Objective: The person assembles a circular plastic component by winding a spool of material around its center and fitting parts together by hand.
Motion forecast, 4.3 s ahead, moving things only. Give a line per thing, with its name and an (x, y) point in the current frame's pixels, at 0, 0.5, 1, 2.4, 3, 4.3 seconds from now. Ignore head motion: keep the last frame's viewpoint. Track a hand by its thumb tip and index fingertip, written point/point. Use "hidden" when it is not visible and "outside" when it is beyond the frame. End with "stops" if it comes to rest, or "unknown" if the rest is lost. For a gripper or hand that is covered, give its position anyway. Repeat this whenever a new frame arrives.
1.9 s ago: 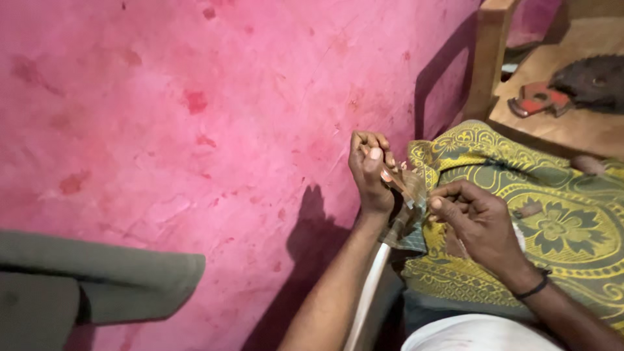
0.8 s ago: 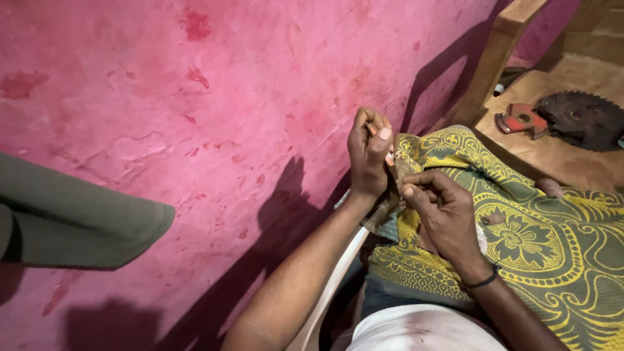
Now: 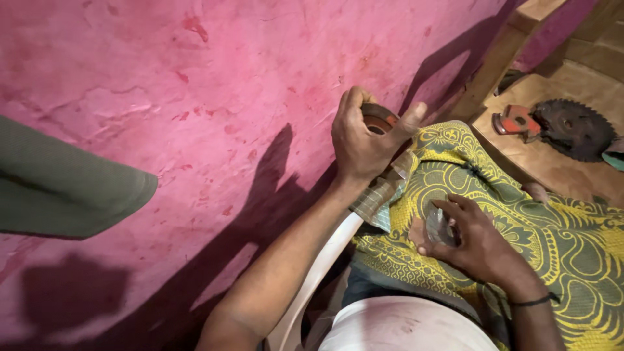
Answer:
orange and silver disc: (382, 127) (389, 124) (397, 125) (406, 132) (408, 132) (404, 139)
disc with one black and one silver face: (444, 226) (449, 220) (488, 208) (472, 204) (482, 186) (433, 194)
left hand: (421, 109)/(374, 115) (430, 113)/(385, 105) (441, 117)/(396, 112) (419, 116)/(396, 99) (420, 118)/(397, 101) (417, 128)/(392, 106)
right hand: (421, 247)/(435, 198) (435, 237)/(444, 198) (506, 198)/(480, 183) (476, 205)/(490, 174) (487, 187)/(476, 175) (422, 201)/(441, 164)

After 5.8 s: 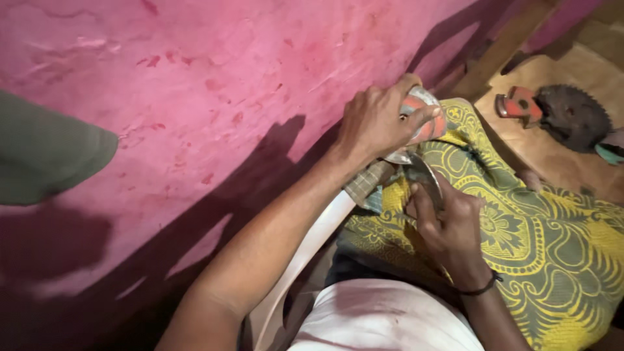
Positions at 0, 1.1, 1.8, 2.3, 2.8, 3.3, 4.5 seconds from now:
disc with one black and one silver face: (425, 181) (428, 185) (425, 190) (424, 183) (429, 200) (424, 197) (427, 201)
right hand: (418, 193)/(416, 184) (418, 193)/(416, 179) (420, 196)/(419, 175) (419, 196)/(417, 182) (419, 196)/(419, 172) (417, 197)/(418, 174) (420, 192)/(420, 167)

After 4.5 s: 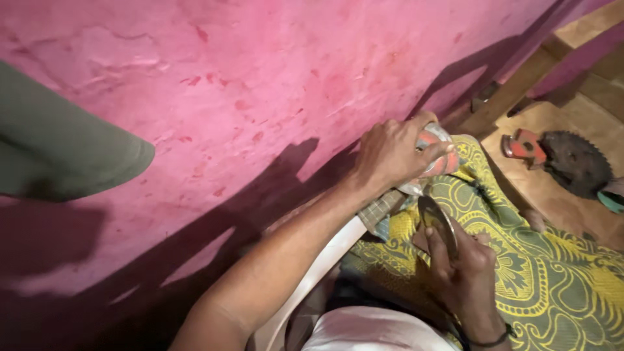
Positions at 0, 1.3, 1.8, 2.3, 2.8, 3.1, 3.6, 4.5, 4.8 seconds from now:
disc with one black and one silver face: (438, 227) (433, 207) (438, 221) (435, 219) (432, 209) (433, 212) (436, 219) stops

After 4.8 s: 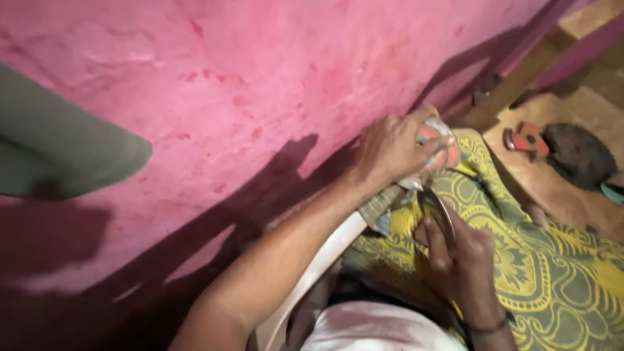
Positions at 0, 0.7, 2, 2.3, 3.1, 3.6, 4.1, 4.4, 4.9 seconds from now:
disc with one black and one silver face: (437, 217) (433, 211) (433, 220) (435, 224) (432, 207) (435, 214) (435, 221) (436, 223) (428, 208)

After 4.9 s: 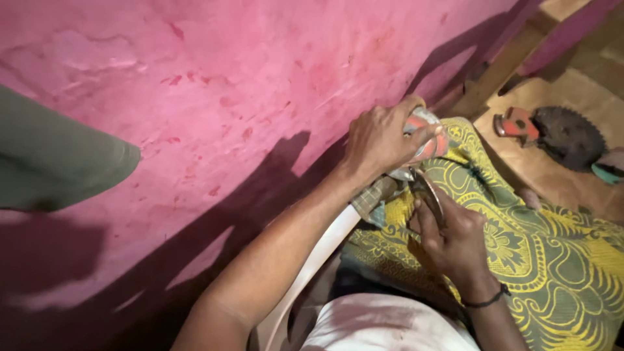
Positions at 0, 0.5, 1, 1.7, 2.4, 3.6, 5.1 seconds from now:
orange and silver disc: (418, 141) (425, 139) (421, 144) (424, 144) (418, 137) (397, 133) (444, 142)
disc with one black and one silver face: (427, 197) (434, 205) (431, 207) (435, 212) (467, 231) (456, 230) (469, 210)
left hand: (445, 130)/(428, 102) (436, 129)/(422, 110) (441, 130)/(423, 106) (437, 133)/(421, 109) (421, 95)/(417, 100) (381, 81)/(389, 105) (471, 100)/(433, 109)
right hand: (425, 211)/(425, 188) (423, 210)/(424, 188) (424, 211)/(426, 186) (424, 211)/(421, 183) (468, 216)/(469, 212) (457, 215)/(462, 210) (464, 209)/(460, 196)

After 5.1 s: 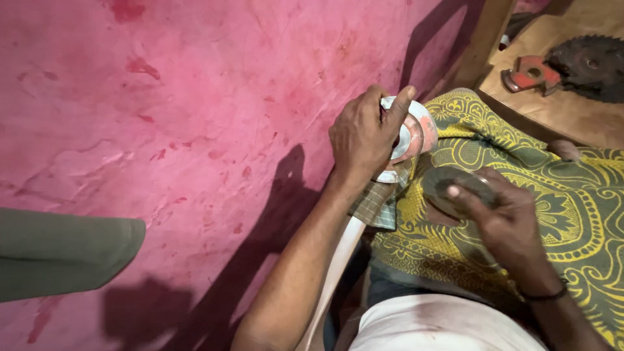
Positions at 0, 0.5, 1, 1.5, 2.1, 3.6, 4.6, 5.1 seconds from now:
orange and silver disc: (405, 137) (392, 142) (395, 138) (393, 138) (391, 138) (386, 142) (393, 139) (396, 145)
disc with one black and one silver face: (458, 193) (415, 203) (403, 200) (403, 203) (400, 201) (404, 206) (409, 190) (412, 196)
left hand: (411, 91)/(387, 106) (401, 127)/(381, 110) (402, 124)/(379, 115) (404, 121)/(380, 115) (404, 120)/(380, 111) (401, 121)/(374, 108) (414, 121)/(389, 111) (416, 118)/(391, 107)
right hand: (453, 193)/(446, 181) (410, 206)/(409, 190) (402, 211)/(399, 194) (401, 207)/(395, 192) (401, 209)/(397, 202) (398, 208)/(394, 180) (413, 213)/(408, 173) (416, 212)/(408, 174)

